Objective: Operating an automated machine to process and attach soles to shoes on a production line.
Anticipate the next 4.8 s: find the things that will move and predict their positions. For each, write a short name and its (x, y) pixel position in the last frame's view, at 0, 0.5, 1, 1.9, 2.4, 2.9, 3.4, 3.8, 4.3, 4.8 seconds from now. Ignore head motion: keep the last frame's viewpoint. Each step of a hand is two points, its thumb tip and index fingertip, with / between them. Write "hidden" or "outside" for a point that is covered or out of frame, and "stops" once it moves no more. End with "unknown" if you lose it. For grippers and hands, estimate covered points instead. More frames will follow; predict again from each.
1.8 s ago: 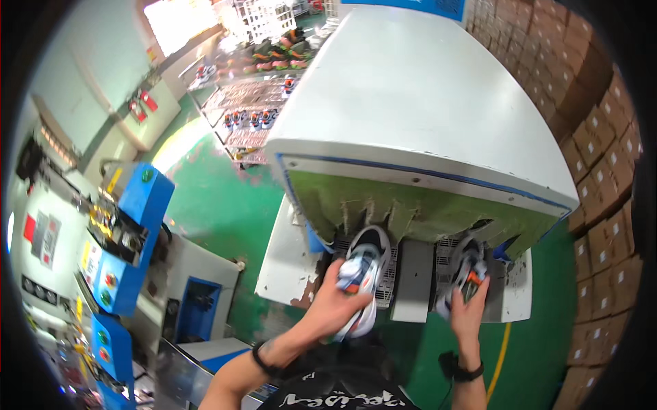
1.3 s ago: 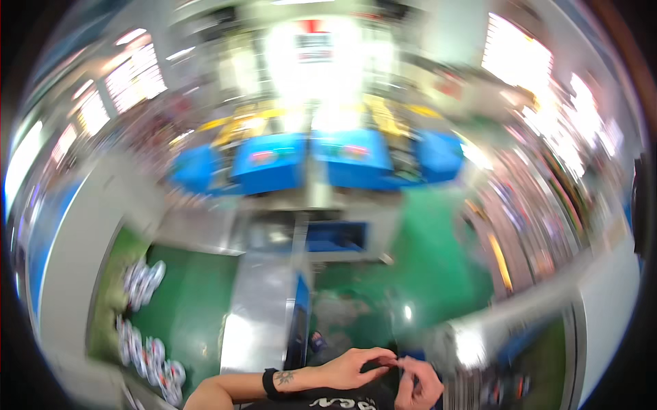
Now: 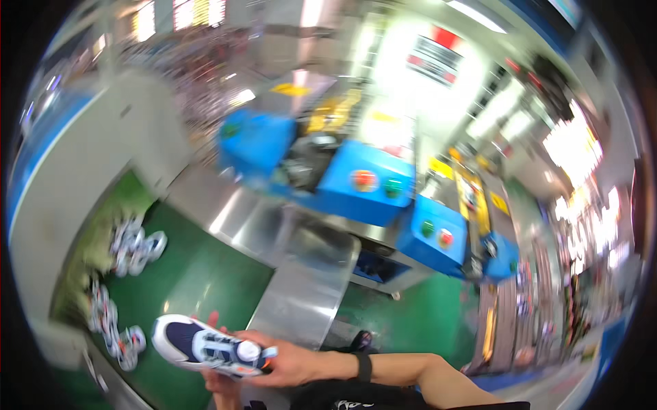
white and navy sneaker: (210, 346) (517, 267) (515, 282) (467, 203) (472, 191) stops
white and navy sneaker: hidden (500, 201) (471, 201) (392, 275) (381, 283) (268, 336) (245, 312) stops
white and navy sneaker: (150, 250) (150, 250) (150, 250) (150, 250) (150, 250) (150, 250) (150, 250) (160, 289) (188, 339) (355, 246)
left hand: (197, 367)/(195, 318) (477, 244)/(464, 221) (473, 201)/(460, 189) (364, 314)/(359, 313) (346, 296)/(344, 295) (278, 338)/(250, 342) (184, 349)/(170, 345) (175, 356)/(164, 349) (176, 347)/(191, 317) (303, 205)/(280, 185)
right hand: (248, 378)/(233, 338) (513, 293)/(511, 280) (511, 300)/(508, 292) (461, 205)/(472, 199) (406, 256)/(405, 228) (362, 350)/(344, 333) (180, 299)/(165, 272) (155, 292)/(152, 273) (239, 339)/(224, 296) (370, 261)/(367, 245)

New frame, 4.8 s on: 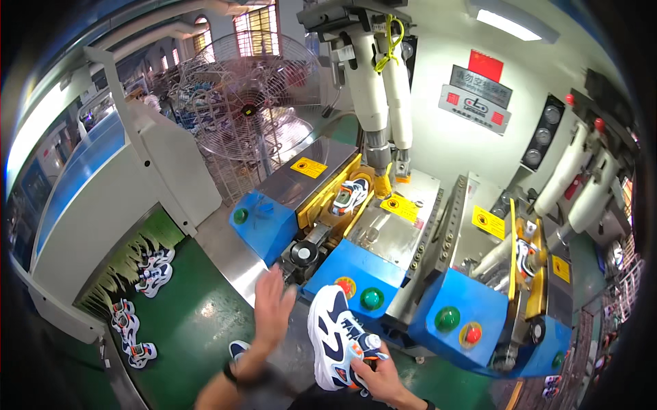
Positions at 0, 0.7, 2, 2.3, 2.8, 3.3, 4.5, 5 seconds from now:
white and navy sneaker: (239, 352) (239, 352) (239, 352) (239, 352) (239, 352) outside hidden hidden
white and navy sneaker: (344, 343) (330, 229) (337, 197) (337, 197) (337, 197) hidden hidden hidden
white and navy sneaker: (350, 196) (289, 201) (247, 335) (247, 386) (235, 398) (239, 387) hidden hidden
left hand: (295, 294)/(275, 270) (273, 210)/(271, 194) (230, 342)/(231, 331) (232, 397)/(230, 384) (252, 409)/(225, 400) (229, 398)/(232, 382) outside (184, 379)/(183, 375)
right hand: (351, 364)/(359, 343) (344, 235)/(344, 234) (349, 326)/(361, 290) (306, 402)/(311, 378) (271, 396)/(288, 369) outside unknown

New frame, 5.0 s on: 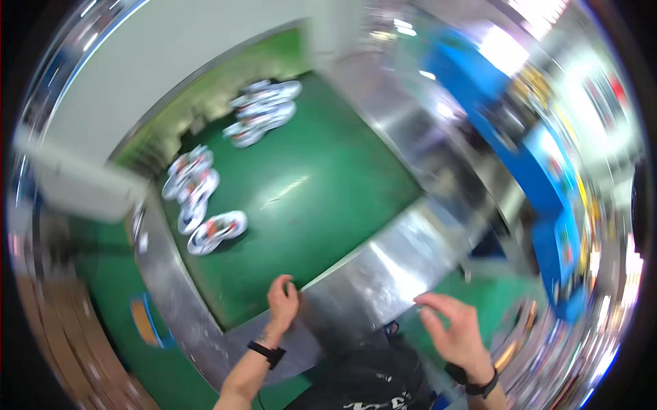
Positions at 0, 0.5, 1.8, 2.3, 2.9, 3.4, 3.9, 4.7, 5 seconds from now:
white and navy sneaker: hidden hidden (581, 221) (591, 244) (553, 248) (502, 250) (481, 251) (407, 227) (407, 227)
white and navy sneaker: (218, 232) (202, 238) (575, 313) (578, 290) (571, 222) (589, 223) stops
white and navy sneaker: (260, 123) (260, 123) (260, 123) (260, 123) (260, 123) (260, 123) (260, 123) (260, 123) (252, 154)
left hand: (290, 283)/(288, 277) (225, 277)/(214, 271) (576, 231)/(574, 212) (582, 238)/(580, 221) (474, 290)/(461, 281) (478, 250)/(468, 249) (461, 257)/(453, 253) (266, 249)/(248, 241) (255, 252)/(244, 244)
right hand: (425, 316)/(423, 298) (222, 242)/(220, 219) (562, 326)/(573, 319) (572, 304)/(570, 298) (564, 220)/(573, 221) (572, 227)/(584, 220) (494, 282)/(501, 254) (294, 166)/(274, 141) (253, 156)/(249, 138)

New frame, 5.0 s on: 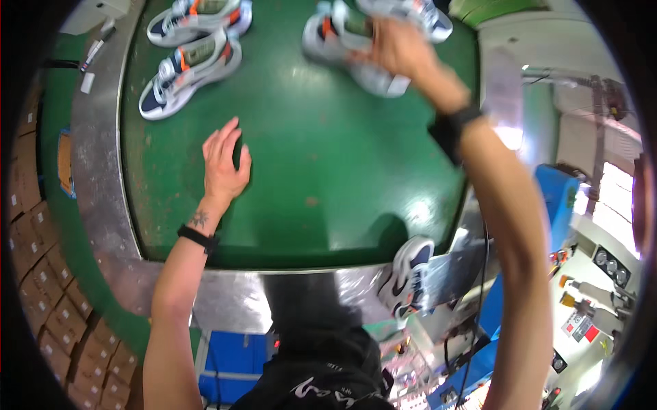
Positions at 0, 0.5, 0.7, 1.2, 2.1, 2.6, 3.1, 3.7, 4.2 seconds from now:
white and navy sneaker: (408, 277) (408, 277) (408, 277) (408, 277) (408, 277) (408, 277) (408, 277) (408, 277) (385, 316)
white and navy sneaker: hidden (553, 258) (553, 258) (553, 258) (491, 165) (469, 215) (477, 306) (301, 256) (312, 259)
white and navy sneaker: (354, 51) (403, 387) (459, 395) (505, 353) (550, 260) (551, 261) (557, 267) (557, 267) hidden
left hand: (245, 158)/(241, 140) (390, 377)/(405, 326) (434, 404)/(456, 350) (543, 269)/(554, 246) (502, 189)/(492, 145) (451, 256)/(459, 224) (467, 342)/(472, 314) (310, 288)/(293, 262) (311, 278)/(312, 254)
right hand: (355, 55)/(373, 32) (414, 394)/(460, 383) (417, 409)/(448, 375) (473, 367)/(484, 350) (550, 250)/(551, 258) (545, 250)/(540, 253) (471, 333)/(492, 329) (397, 314)/(421, 286) (383, 318)/(371, 306)

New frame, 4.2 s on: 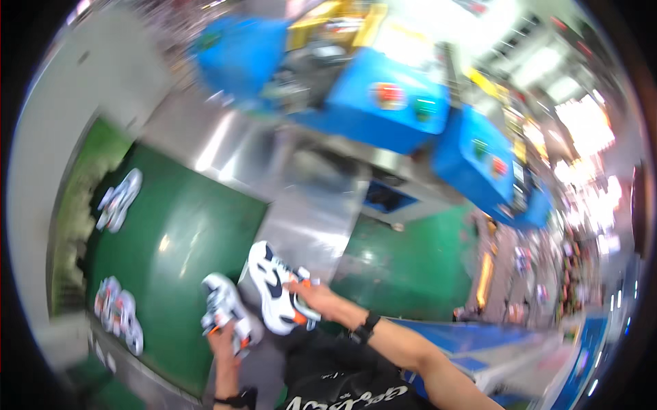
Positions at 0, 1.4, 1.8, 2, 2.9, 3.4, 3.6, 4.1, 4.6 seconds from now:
white and navy sneaker: (523, 118) (523, 118) (523, 118) (523, 118) (523, 118) (523, 118) (508, 128) (508, 164) (454, 190)
white and navy sneaker: (127, 323) (127, 323) (127, 323) (133, 327) (346, 231) (538, 213) (520, 229) (497, 135) (479, 126)
left hand: (232, 323)/(220, 311) (311, 327)/(308, 310) (163, 352)/(156, 352) (164, 341)/(156, 341) (346, 259)/(314, 220) (495, 131)/(481, 107) (481, 128)/(476, 109) (475, 199)/(450, 169) (345, 317)/(327, 302)
right hand: (286, 289)/(289, 289) (364, 370)/(366, 356) (153, 308)/(139, 287) (132, 315)/(123, 308) (393, 274)/(376, 234) (543, 235)/(535, 223) (524, 248)/(513, 247) (500, 128)/(492, 133) (475, 124)/(486, 120)

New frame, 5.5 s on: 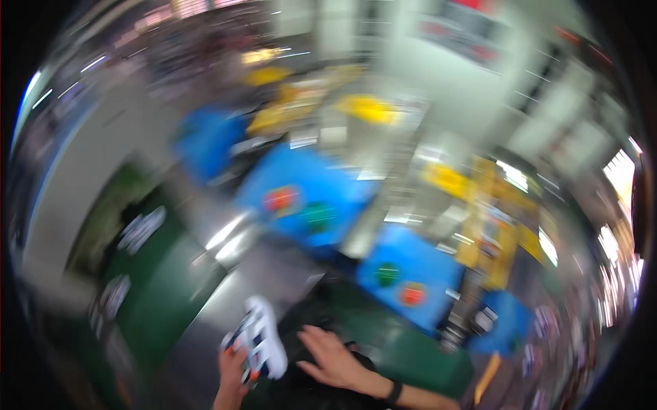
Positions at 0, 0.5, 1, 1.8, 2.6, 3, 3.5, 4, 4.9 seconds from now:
white and navy sneaker: (257, 338) (208, 319) (196, 304) stops
white and navy sneaker: hidden hidden hidden (174, 125) (281, 105) (198, 102) (152, 224) (155, 228) (176, 345)
white and navy sneaker: (142, 230) (142, 230) (138, 241) (118, 312) (265, 194) (265, 139) (300, 121) (274, 109) (274, 109)
left hand: (251, 351)/(247, 336) (231, 325)/(221, 315) (148, 318)/(140, 314) (102, 317)/(123, 293) (290, 119)/(281, 106) (202, 130)/(208, 123) (151, 269)/(152, 266) (154, 260)/(165, 253) (205, 354)/(184, 351)
right hand: (304, 363)/(305, 335) (239, 360)/(238, 346) (140, 240)/(128, 232) (139, 332)/(147, 294) (262, 234)/(301, 199) (280, 124)/(279, 131) (292, 115)/(310, 108) (253, 204)/(262, 158) (236, 332)/(252, 303)

